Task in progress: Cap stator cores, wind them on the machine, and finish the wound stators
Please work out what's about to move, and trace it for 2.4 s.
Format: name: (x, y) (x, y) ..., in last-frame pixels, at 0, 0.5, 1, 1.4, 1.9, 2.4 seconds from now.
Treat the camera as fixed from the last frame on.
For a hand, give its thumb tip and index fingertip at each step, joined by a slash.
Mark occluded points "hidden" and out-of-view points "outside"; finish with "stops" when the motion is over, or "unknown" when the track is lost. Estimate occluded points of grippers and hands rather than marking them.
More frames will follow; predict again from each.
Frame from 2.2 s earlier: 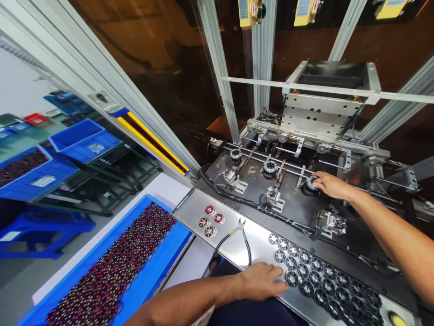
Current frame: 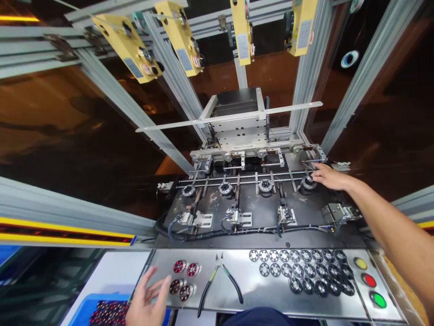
left hand: (171, 279)/(155, 266) (164, 291)/(148, 281) (160, 298)/(144, 289) (157, 292)/(144, 283) (150, 292)/(147, 286) (114, 318)/outside
right hand: (308, 179)/(307, 176) (307, 181)/(305, 176) (304, 180)/(304, 177) (321, 187)/(308, 181) (318, 189)/(304, 180) (287, 186)/(264, 186)

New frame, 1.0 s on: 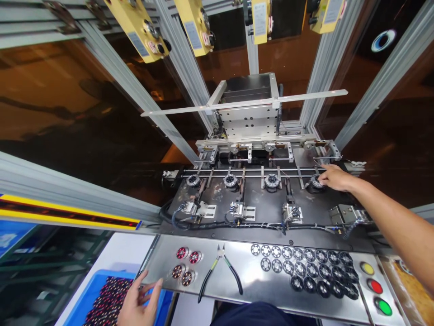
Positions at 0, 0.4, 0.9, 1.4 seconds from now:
left hand: (162, 281)/(148, 271) (160, 276)/(148, 265) (153, 276)/(150, 269) (119, 297)/(135, 308)
right hand: (314, 178)/(314, 174) (332, 187)/(319, 179) (329, 188)/(314, 178) (295, 183)/(271, 181)

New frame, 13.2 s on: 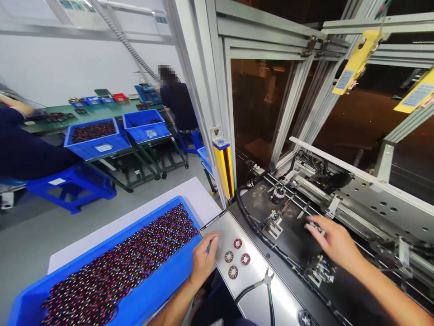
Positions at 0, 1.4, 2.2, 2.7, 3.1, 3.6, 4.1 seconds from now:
left hand: (216, 239)/(220, 236) (276, 206)/(282, 196) (286, 211)/(284, 198) (318, 249)/(321, 230) (313, 245)/(321, 228) (306, 245)/(321, 230) (391, 313)/(389, 294)
right hand: (310, 231)/(308, 224) (280, 185)/(282, 187) (315, 232)/(317, 233) (316, 223)/(317, 224) (319, 218)/(319, 223) (386, 268)/(387, 276) (378, 285)/(377, 282)

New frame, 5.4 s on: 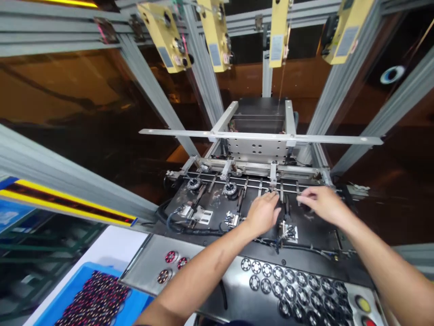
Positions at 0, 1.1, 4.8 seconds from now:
copper-wound stator: (163, 276) hidden outside
left hand: (282, 209)/(281, 195) (312, 224)/(326, 206) outside

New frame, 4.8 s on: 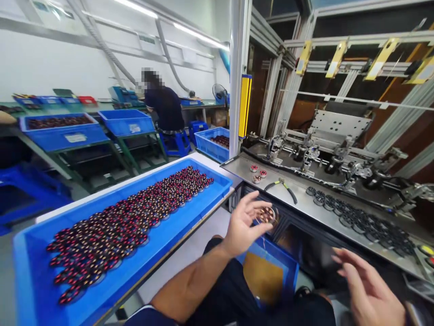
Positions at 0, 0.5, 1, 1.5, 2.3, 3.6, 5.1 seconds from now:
copper-wound stator: (266, 216) (284, 266) (281, 251) (284, 264) (288, 262) (293, 271) (295, 273)
left hand: (269, 223)/(256, 193) (287, 288)/(278, 235) (287, 271)/(278, 224) (290, 289)/(288, 233) (297, 281)/(292, 248) (304, 290)/(301, 259) (303, 294)/(305, 266)

